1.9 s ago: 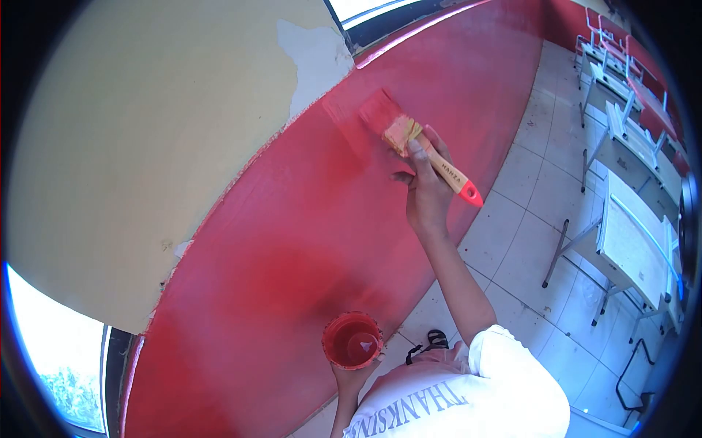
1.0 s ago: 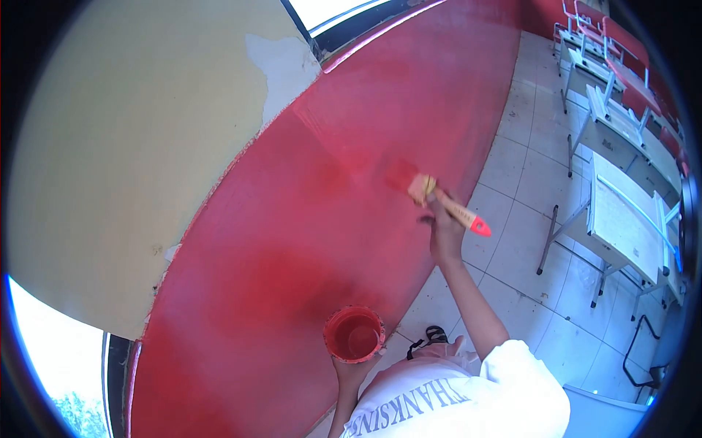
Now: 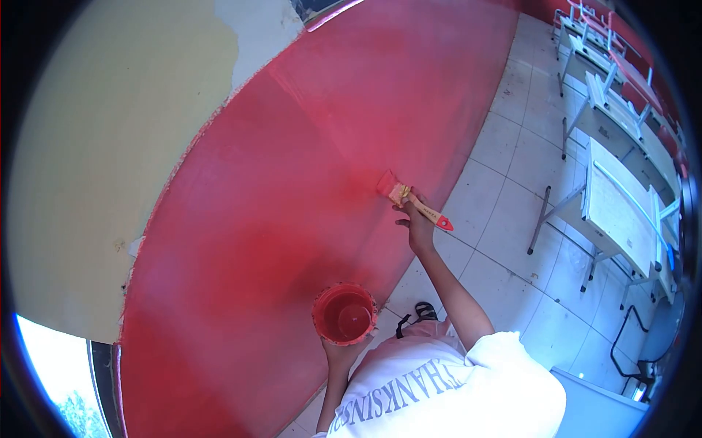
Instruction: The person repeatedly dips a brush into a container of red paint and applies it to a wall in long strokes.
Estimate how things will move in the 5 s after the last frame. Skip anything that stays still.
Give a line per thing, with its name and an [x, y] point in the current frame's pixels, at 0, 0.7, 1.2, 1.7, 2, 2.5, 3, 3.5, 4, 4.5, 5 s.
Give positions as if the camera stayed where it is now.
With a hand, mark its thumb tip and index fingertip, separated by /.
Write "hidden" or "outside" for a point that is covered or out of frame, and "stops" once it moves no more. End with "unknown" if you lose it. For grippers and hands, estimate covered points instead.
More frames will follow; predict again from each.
wooden-handled paintbrush with red tip: [408, 197] [409, 196] [395, 129] [395, 180] [408, 217] [412, 173] [427, 207] [432, 124] [404, 214] [381, 146] [407, 82]
red plastic paint cup: [344, 313] [342, 325] [337, 330] [338, 335] [340, 329] [343, 329] [338, 326] [347, 320] [341, 324] [336, 326] [332, 332]
left hand: [377, 328]/[346, 301] [371, 340]/[337, 312] [364, 345]/[333, 319] [366, 350]/[335, 323] [367, 344]/[338, 319] [372, 344]/[339, 316] [367, 342]/[339, 316] [372, 337]/[342, 308] [366, 339]/[339, 312] [365, 348]/[332, 314] [362, 348]/[327, 318]
right hand: [406, 200]/[410, 189] [400, 198]/[405, 185] [387, 131]/[396, 112] [393, 182]/[399, 169] [406, 218]/[411, 208] [403, 171]/[409, 159] [420, 202]/[427, 193] [428, 130]/[435, 113] [395, 215]/[402, 202] [365, 144]/[378, 124] [400, 72]/[410, 49]

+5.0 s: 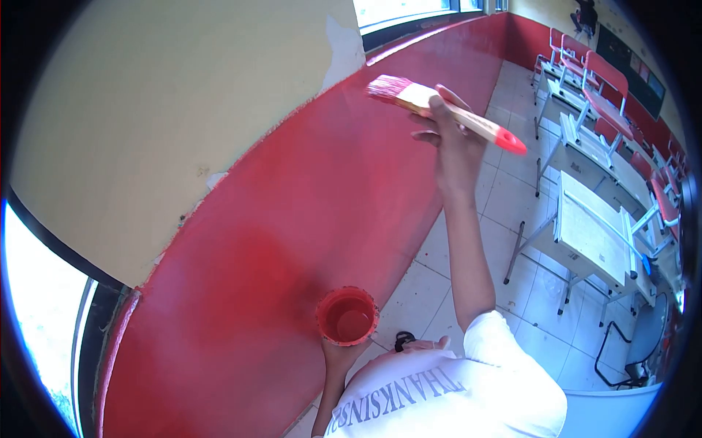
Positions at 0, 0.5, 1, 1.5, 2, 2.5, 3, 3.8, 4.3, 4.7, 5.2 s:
wooden-handled paintbrush with red tip: [435, 107] [411, 117] [392, 126] [391, 178] [397, 229] [420, 129] [401, 149] [419, 133] [392, 144] [395, 182] [408, 244]
right hand: [435, 100]/[437, 89] [417, 113]/[419, 106] [397, 123]/[403, 114] [392, 177]/[395, 168] [397, 229]/[399, 223] [427, 131]/[426, 120] [406, 152]/[405, 142] [426, 135]/[427, 123] [396, 144]/[399, 134] [397, 183]/[399, 174] [409, 244]/[410, 237]

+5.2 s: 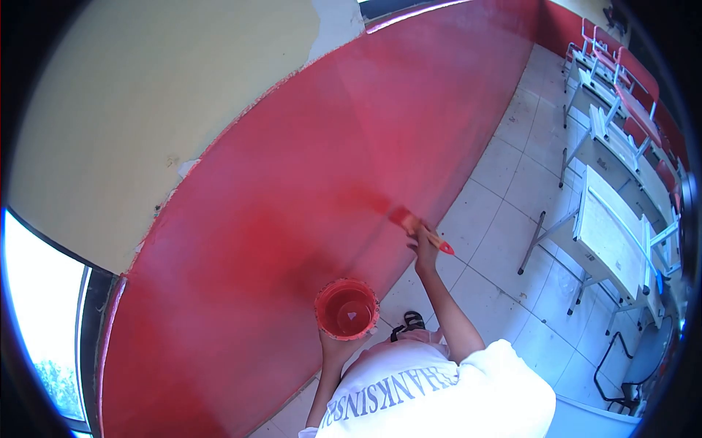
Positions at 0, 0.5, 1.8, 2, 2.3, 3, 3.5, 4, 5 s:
wooden-handled paintbrush with red tip: [418, 228] [421, 254] [299, 322] [287, 329] [285, 333] [296, 322] [336, 317] [292, 385] [297, 377]
red plastic paint cup: [347, 309] [341, 331] [311, 376] [306, 378] [307, 376] [307, 378] [307, 377] [311, 368] [314, 371]
left hand: [372, 326]/[345, 298] [369, 348]/[330, 314] [334, 388]/[292, 363] [331, 392]/[292, 366] [333, 390]/[293, 364] [332, 391]/[290, 365] [325, 390]/[286, 363] [330, 379]/[294, 352] [334, 379]/[302, 353]
right hand: [418, 227]/[421, 219] [427, 262]/[429, 241] [296, 332]/[285, 307] [280, 340]/[270, 313] [277, 346]/[266, 317] [288, 330]/[282, 308] [332, 329]/[331, 298] [295, 388]/[290, 379] [298, 383]/[292, 377]

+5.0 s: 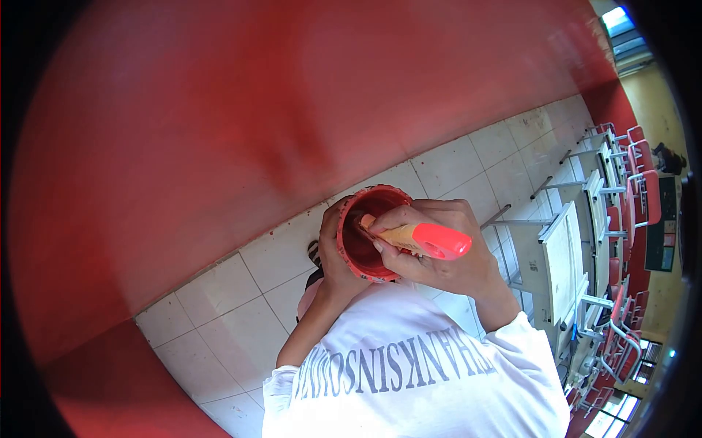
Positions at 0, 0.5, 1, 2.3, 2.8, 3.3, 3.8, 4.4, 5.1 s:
wooden-handled paintbrush with red tip: [395, 232] [397, 233] [425, 220] [546, 125] [590, 74] [590, 61] [587, 57] [581, 50] [568, 55]
red plastic paint cup: [373, 233] [373, 233] [376, 228] [423, 130] [442, 121] [434, 121] [428, 120] [421, 115] [419, 120]
left hand: [400, 253]/[365, 201] [398, 252]/[363, 202] [402, 251]/[361, 202] [442, 168]/[426, 123] [471, 165]/[443, 106] [461, 164]/[434, 104] [454, 162]/[428, 102] [452, 157]/[422, 100] [451, 164]/[417, 106]
right hand: [386, 245]/[386, 230] [385, 242]/[387, 227] [407, 236]/[413, 217] [553, 130]/[547, 110] [598, 83]/[595, 74] [596, 69]/[595, 62] [596, 67]/[590, 59] [590, 56]/[586, 52] [576, 61]/[571, 55]

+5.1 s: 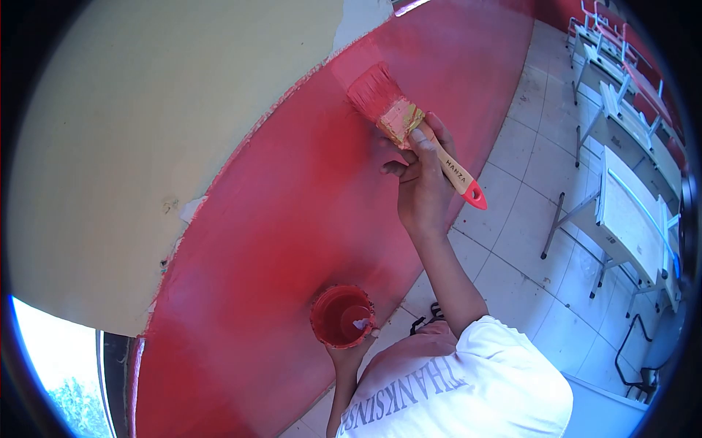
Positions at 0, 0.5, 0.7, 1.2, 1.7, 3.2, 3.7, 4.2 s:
wooden-handled paintbrush with red tip: [414, 130] [421, 171] [423, 186] [428, 209] [430, 221] [419, 149] [427, 204] [460, 196]
red plastic paint cup: [341, 315] [346, 325] [348, 326] [352, 327] [358, 321] [358, 327] [360, 322] [367, 326]
left hand: [381, 331]/[339, 300] [387, 341]/[344, 307] [389, 343]/[348, 310] [390, 344]/[349, 312] [396, 342]/[354, 308] [394, 341]/[350, 312] [398, 343]/[361, 310] [403, 344]/[365, 311]
right hand: [421, 133]/[424, 114] [423, 174]/[429, 157] [426, 190]/[431, 173] [427, 211]/[432, 197] [428, 224]/[434, 214] [420, 152]/[428, 132] [426, 209]/[431, 194] [463, 198]/[467, 184]

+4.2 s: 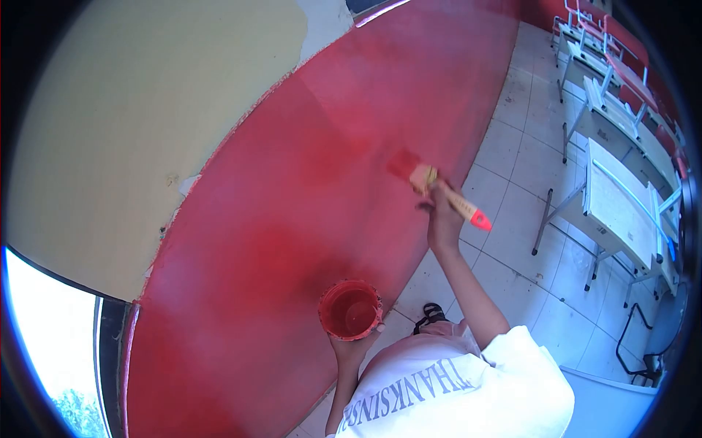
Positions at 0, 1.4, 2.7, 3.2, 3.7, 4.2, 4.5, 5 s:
wooden-handled paintbrush with red tip: [433, 184] [429, 215] [397, 182] [413, 228] [407, 224] [393, 177] [381, 151] [365, 101]
red plastic paint cup: [350, 310] [354, 309] [346, 318] [345, 319] [341, 322] stops
left hand: [386, 327]/[348, 295] [387, 325]/[350, 295] [374, 335]/[340, 308] [377, 338]/[344, 306] [371, 337]/[338, 311] [367, 337]/[335, 310] stops
right hand: [435, 185]/[440, 172] [428, 212]/[432, 202] [395, 185]/[403, 169] [410, 229]/[416, 217] [402, 223]/[407, 211] [379, 177]/[389, 159] [366, 148]/[376, 127] [341, 95]/[356, 73]

